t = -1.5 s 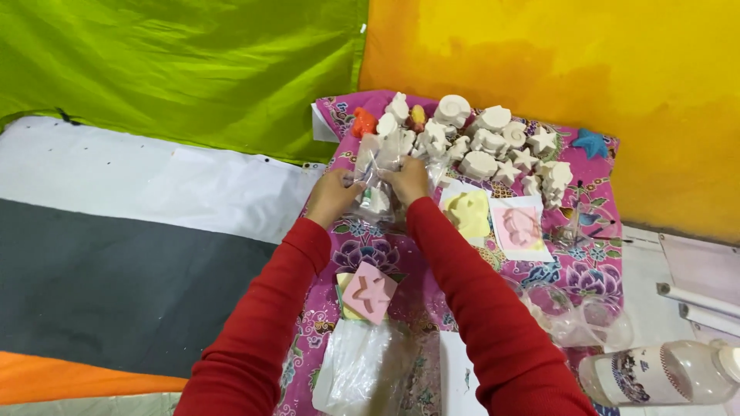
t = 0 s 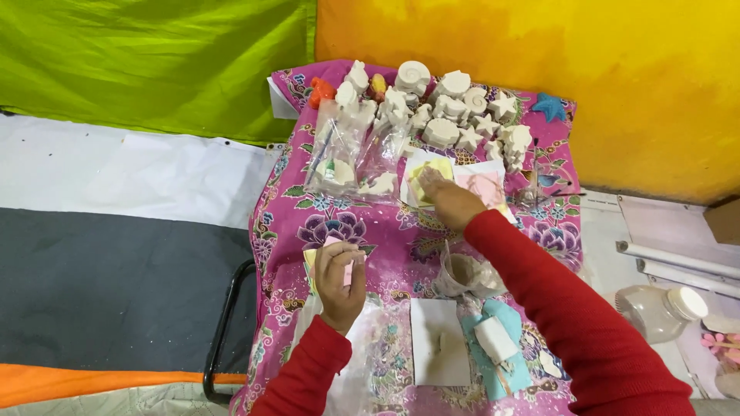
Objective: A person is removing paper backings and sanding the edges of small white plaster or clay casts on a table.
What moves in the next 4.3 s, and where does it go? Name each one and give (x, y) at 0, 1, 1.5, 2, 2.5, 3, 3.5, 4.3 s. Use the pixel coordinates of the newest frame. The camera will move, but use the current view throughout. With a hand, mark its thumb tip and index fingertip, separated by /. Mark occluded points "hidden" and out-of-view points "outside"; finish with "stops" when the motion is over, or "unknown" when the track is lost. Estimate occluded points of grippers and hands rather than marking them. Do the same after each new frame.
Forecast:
yellow silicone seahorse mold: (425, 183) (420, 178) (435, 177) (422, 190) (405, 280) (431, 349) (437, 346) (478, 364)
white paper backing: (412, 173) (412, 173) (426, 175) (410, 187) (393, 264) (406, 328) (398, 330) (391, 319)
white plaster seahorse cast: hidden hidden hidden hidden hidden hidden (438, 339) (485, 359)
left hand: (359, 253)/(362, 255) (351, 247)/(355, 246) (358, 248)/(363, 249) (360, 246)/(371, 231) (401, 333)/(400, 309) (419, 355)/(422, 339) (404, 347)/(405, 325) (380, 330)/(373, 305)
right hand: (438, 205)/(426, 195) (415, 192)/(423, 166) (431, 188)/(438, 164) (422, 210)/(443, 165) (399, 312)/(421, 275) (429, 357)/(426, 316) (454, 351)/(443, 318) (509, 367)/(490, 336)

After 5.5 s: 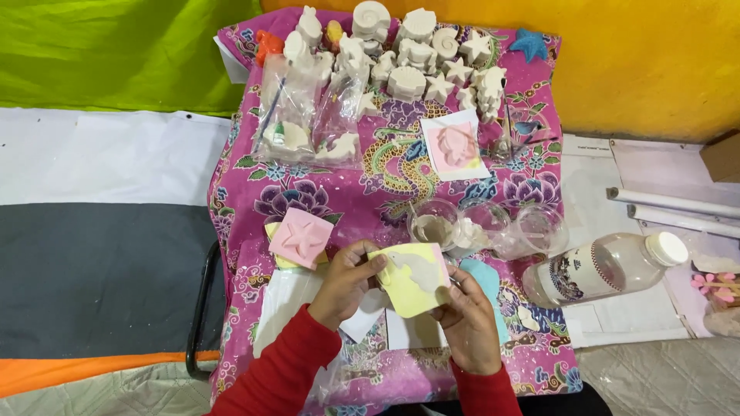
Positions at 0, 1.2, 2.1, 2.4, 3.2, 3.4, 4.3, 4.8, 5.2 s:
yellow silicone seahorse mold: (412, 278) (403, 268) (409, 271) (412, 280) (406, 289) (406, 290) (402, 290) stops
white plaster seahorse cast: (417, 272) (407, 263) (411, 264) (411, 273) (407, 281) stops
left hand: (385, 258)/(379, 259) (367, 249)/(361, 254) (376, 253)/(371, 262) (385, 262)/(379, 263) (385, 262)/(377, 269) (385, 261)/(376, 270) (384, 252)/(382, 261) stops
right hand: (449, 289)/(442, 268) (440, 282)/(436, 280) (438, 275)/(438, 259) (428, 279)/(434, 256) (416, 284)/(418, 269) (417, 284)/(418, 266) (414, 283)/(418, 271) (411, 285)/(416, 267) (410, 287)/(436, 266)

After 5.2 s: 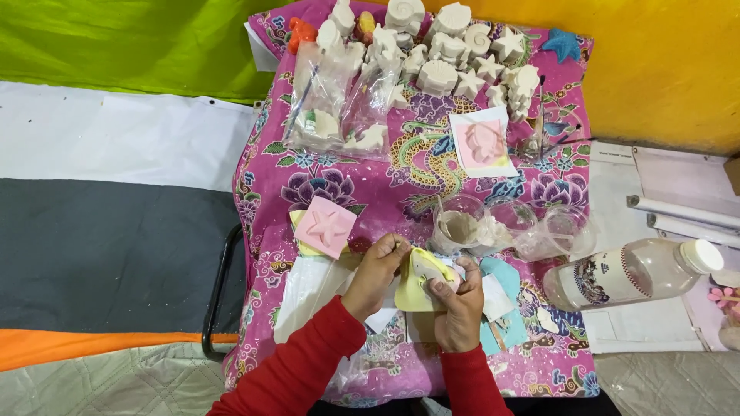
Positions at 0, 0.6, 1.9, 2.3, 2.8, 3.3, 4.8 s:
yellow silicone seahorse mold: (423, 281) (423, 281) (436, 254) (434, 272) (447, 268) (450, 270) (424, 265)
white plaster seahorse cast: (435, 275) (434, 272) (412, 255) (412, 265) (421, 289) (422, 285) (415, 317)
left hand: (408, 245)/(409, 253) (410, 243)/(412, 253) (430, 261)/(426, 248) (429, 280)/(427, 262) (437, 303)/(441, 279) (427, 298)/(430, 259) (414, 282)/(414, 256)
right hand: (435, 282)/(460, 263) (434, 282)/(459, 267) (423, 277)/(446, 263) (415, 305)/(439, 283) (437, 289)/(446, 264) (432, 298)/(457, 292) (425, 317)/(439, 297)

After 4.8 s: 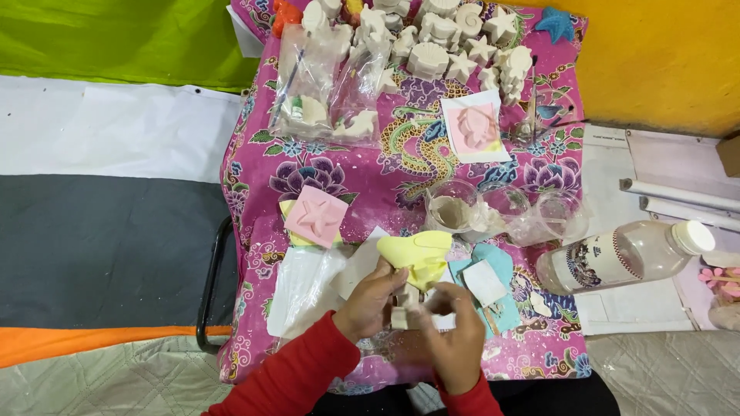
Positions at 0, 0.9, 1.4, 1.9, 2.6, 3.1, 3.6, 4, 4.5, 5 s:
yellow silicone seahorse mold: (416, 254) (415, 253) (390, 261) (393, 287) (387, 300) stops
white plaster seahorse cast: (407, 306) (422, 294) (426, 298) (454, 296) (423, 268) (404, 263) (378, 241) (408, 48) (401, 18) (401, 35)
left hand: (405, 271)/(406, 245) (400, 266)/(397, 272) (378, 247)/(370, 260) (381, 266)/(379, 273) (408, 273)/(398, 235) (404, 269)/(409, 233) (375, 251)/(392, 218) (359, 234)/(390, 220) (366, 240)/(390, 229) (371, 247)/(389, 232)
right hand: (416, 307)/(430, 286) (434, 298)/(431, 287) (439, 305)/(435, 293) (468, 304)/(455, 277) (430, 288)/(443, 265) (405, 297)/(423, 233) (382, 262)/(376, 224) (408, 62)/(412, 44) (410, 23)/(417, 11) (406, 35)/(411, 29)

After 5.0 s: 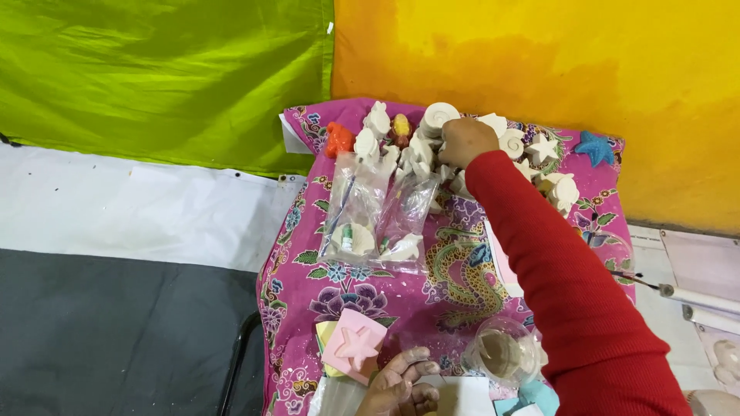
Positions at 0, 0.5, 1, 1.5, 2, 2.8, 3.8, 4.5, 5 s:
yellow silicone seahorse mold: outside outside outside outside outside outside outside (324, 386) (365, 389)
white paper backing: (416, 384) (416, 384) (416, 384) (416, 384) (416, 384) (416, 384) (416, 384) (409, 408) outside
left hand: (410, 380)/(426, 353) (409, 381)/(427, 356) (409, 381)/(427, 355) (429, 398)/(421, 387) (392, 372)/(406, 379) outside/(394, 405) outside/(402, 399) (305, 390)/(303, 361) (347, 388)/(348, 359)
right hand: (448, 156)/(453, 150) (443, 156)/(445, 141) (441, 153)/(450, 144) (447, 143)/(457, 134) (490, 254)/(499, 263) outside outside (442, 389)/(444, 381) outside/(484, 406)

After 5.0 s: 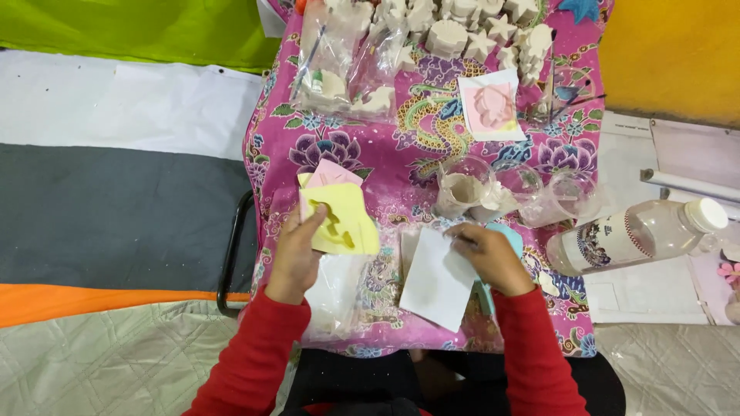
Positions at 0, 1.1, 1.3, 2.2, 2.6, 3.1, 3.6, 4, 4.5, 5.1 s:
yellow silicone seahorse mold: (339, 220) (403, 221) (407, 227) (407, 235) (407, 227) (398, 211) (391, 208) (389, 209) (389, 207) (370, 183)
white paper backing: (439, 278) (495, 273) stops
pink silicone starfish mold: (334, 177) (334, 177) (334, 177) (334, 177) (338, 184) (349, 202) (350, 202) (354, 203) (351, 199) (342, 203)
pale yellow silicone mold: (304, 180) (304, 180) (304, 180) (304, 180) (311, 187) (319, 196) (325, 192) (336, 189) (327, 187) (284, 178)
green silicone mold: hidden hidden hidden hidden hidden (304, 195) (310, 193) (312, 189) (305, 188) (262, 167)
left hand: (319, 208)/(322, 194) (401, 229)/(395, 200) (401, 215)/(400, 208) (398, 207)/(396, 224) (347, 183)/(332, 174) (304, 197)/(312, 185) (303, 188)/(310, 171) (325, 187)/(302, 180) (316, 187)/(307, 172) (274, 171)/(257, 152)
right hand: (454, 247)/(446, 237) (422, 244)/(437, 213) (424, 243)/(435, 224) (425, 241)/(426, 240) (424, 237)/(425, 232) (409, 232)/(414, 222) (397, 229)/(402, 220) (396, 232)/(403, 223) (396, 231)/(402, 223) (384, 203)/(392, 193)

